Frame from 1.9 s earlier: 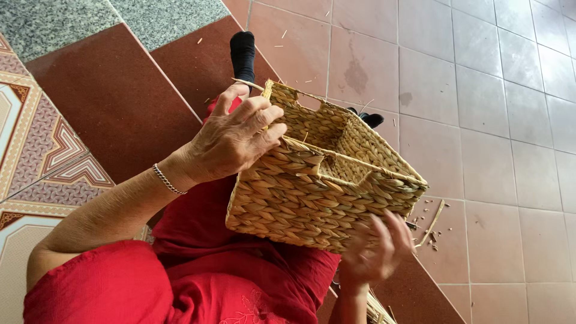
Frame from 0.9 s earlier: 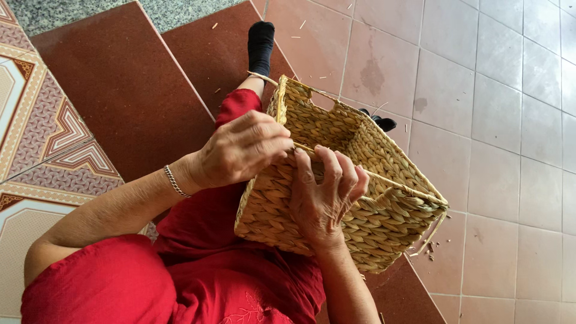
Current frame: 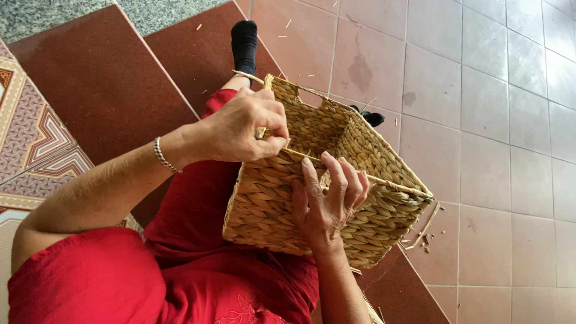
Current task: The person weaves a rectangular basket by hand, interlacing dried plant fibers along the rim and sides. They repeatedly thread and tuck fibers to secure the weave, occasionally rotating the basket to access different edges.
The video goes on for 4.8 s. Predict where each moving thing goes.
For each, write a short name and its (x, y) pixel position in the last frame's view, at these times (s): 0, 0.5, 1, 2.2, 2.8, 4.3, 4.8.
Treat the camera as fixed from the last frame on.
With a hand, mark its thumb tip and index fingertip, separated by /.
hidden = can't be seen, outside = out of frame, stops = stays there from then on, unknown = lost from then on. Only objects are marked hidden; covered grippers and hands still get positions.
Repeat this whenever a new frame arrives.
rectangular woven basket: (322, 176) (332, 172) (340, 164) (337, 161) (320, 162) (340, 176) (356, 173)
long dried fiber strand: (248, 76) (259, 72) (265, 65) (256, 56) (226, 53) (242, 57) (273, 56)
left hand: (284, 144)/(279, 145) (311, 152)/(312, 151) (308, 153)/(333, 138) (290, 112)/(291, 112) (273, 138)/(273, 128) (333, 131)/(333, 96) (344, 123)/(325, 124)
right hand: (300, 179)/(305, 160) (308, 178)/(314, 159) (315, 174)/(319, 153) (321, 169)/(330, 152) (321, 160)/(343, 137) (353, 124)/(358, 132) (428, 246)/(433, 228)

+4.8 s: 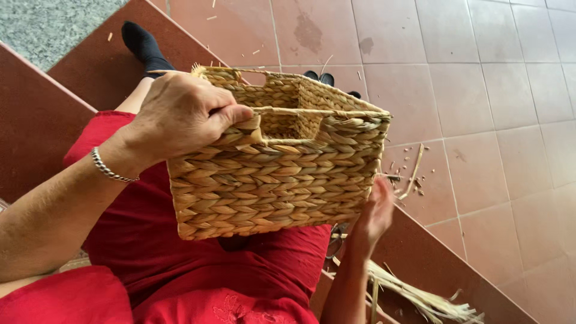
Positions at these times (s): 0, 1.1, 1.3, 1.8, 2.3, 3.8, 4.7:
rectangular woven basket: (279, 153) (289, 177) (290, 176) (318, 182) (333, 182) (300, 140) (306, 152)
long dried fiber strand: (162, 71) (155, 98) (158, 95) (184, 101) (182, 100) (177, 147) (185, 156)
left hand: (252, 112)/(240, 117) (207, 184)/(207, 137) (229, 220)/(225, 165) (335, 274)/(335, 231) (239, 175)/(234, 163) (330, 168)/(313, 174) (282, 179)/(288, 180)
right hand: (374, 195)/(382, 178) (398, 211)/(379, 182) (404, 202)/(386, 175) (398, 249)/(372, 224) (407, 243)/(391, 222) (359, 161)/(351, 147) (365, 163)/(349, 153)

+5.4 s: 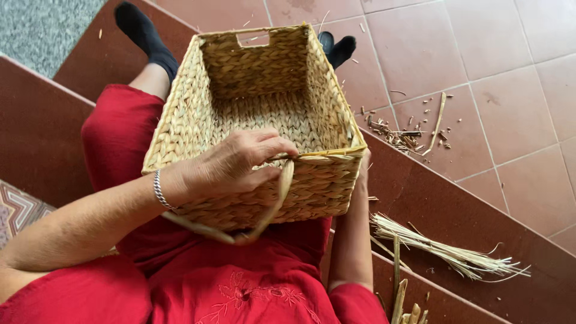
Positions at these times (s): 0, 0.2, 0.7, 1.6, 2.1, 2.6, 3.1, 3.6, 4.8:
rectangular woven basket: (256, 126) (258, 134) (265, 129) (264, 125) (267, 117) (275, 115) (271, 115) (271, 115) (275, 110)
long dried fiber strand: (241, 238) (282, 243) (336, 80) (318, 88) (307, 92) (312, 87) (308, 99) (310, 97) (305, 96)
left hand: (283, 168)/(294, 153) (289, 171)/(291, 161) (309, 145)/(303, 154) (318, 70)/(332, 58) (342, 144)/(348, 138) (358, 138)/(357, 134) (349, 134)/(354, 138) (359, 132)/(355, 136) (353, 138)/(347, 142)
right hand: (359, 132)/(339, 123) (368, 174)/(356, 155) (350, 161)/(363, 142) (327, 165)/(370, 151) (349, 156)/(369, 140) (351, 150)/(364, 137) (350, 147)/(363, 132) (353, 144)/(367, 131) (346, 151)/(374, 133)

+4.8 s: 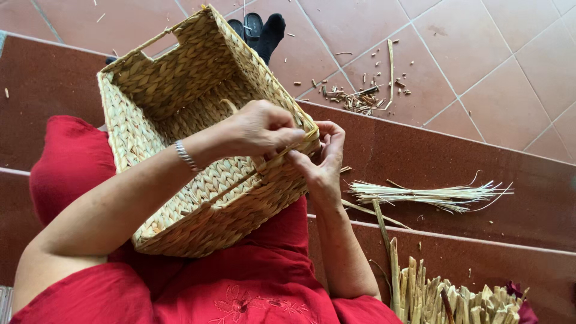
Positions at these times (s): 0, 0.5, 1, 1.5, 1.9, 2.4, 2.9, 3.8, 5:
long dried fiber strand: (234, 110) (226, 111) (210, 114) (220, 101) (229, 90) (246, 80) (263, 75) (264, 78) (362, 231)
left hand: (297, 137)/(294, 142) (290, 138)/(292, 138) (233, 124)/(233, 115) unknown
right hand: (295, 152)/(318, 123) (294, 146)/(319, 120) (293, 150)/(326, 118) (288, 161)/(332, 118) (290, 160)/(333, 119) (287, 161)/(331, 121) (288, 159)/(331, 122) (285, 166)/(296, 160) (430, 285)/(433, 290)

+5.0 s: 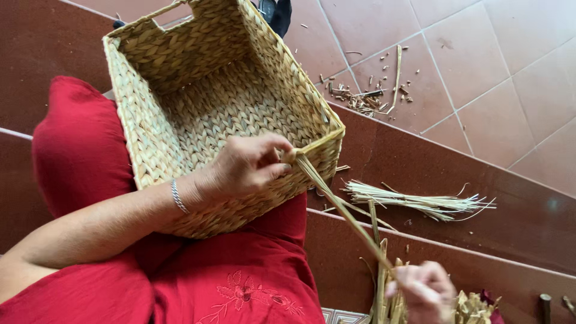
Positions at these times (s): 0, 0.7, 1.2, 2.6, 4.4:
rectangular woven basket: (220, 117) (224, 111) (225, 109) (228, 105) (238, 114)
long dried fiber strand: (356, 225) (367, 183) (330, 173) (382, 167) hidden
left hand: (285, 166)/(289, 145) (292, 163)/(292, 150) (289, 171)/(299, 148) (308, 162)/(308, 153) unknown
right hand: (413, 279)/(414, 283) (445, 214)/(454, 213) (335, 173)/(335, 184) (324, 162)/(325, 154) (318, 152)/(351, 112)

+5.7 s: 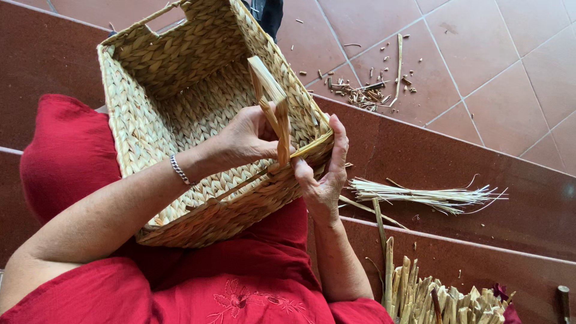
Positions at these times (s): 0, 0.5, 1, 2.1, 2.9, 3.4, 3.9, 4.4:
long dried fiber strand: (275, 92) (270, 90) (330, 190) (321, 176) (347, 176) (303, 86) (283, 77) (264, 99)
left hand: (290, 148)/(290, 137) (289, 143)/(294, 137) (285, 140)/(295, 138) (290, 177)/(286, 155) (294, 151)/(289, 153) (290, 123)/(291, 111) (275, 90)/(285, 86) (240, 63)/(263, 97)
right hand: (302, 161)/(335, 117) (295, 159)/(307, 156) (375, 230)/(372, 233) (322, 182)/(330, 192) (374, 162)/(333, 151) (302, 156)/(329, 122) (307, 156)/(329, 124) (310, 157)/(328, 125)

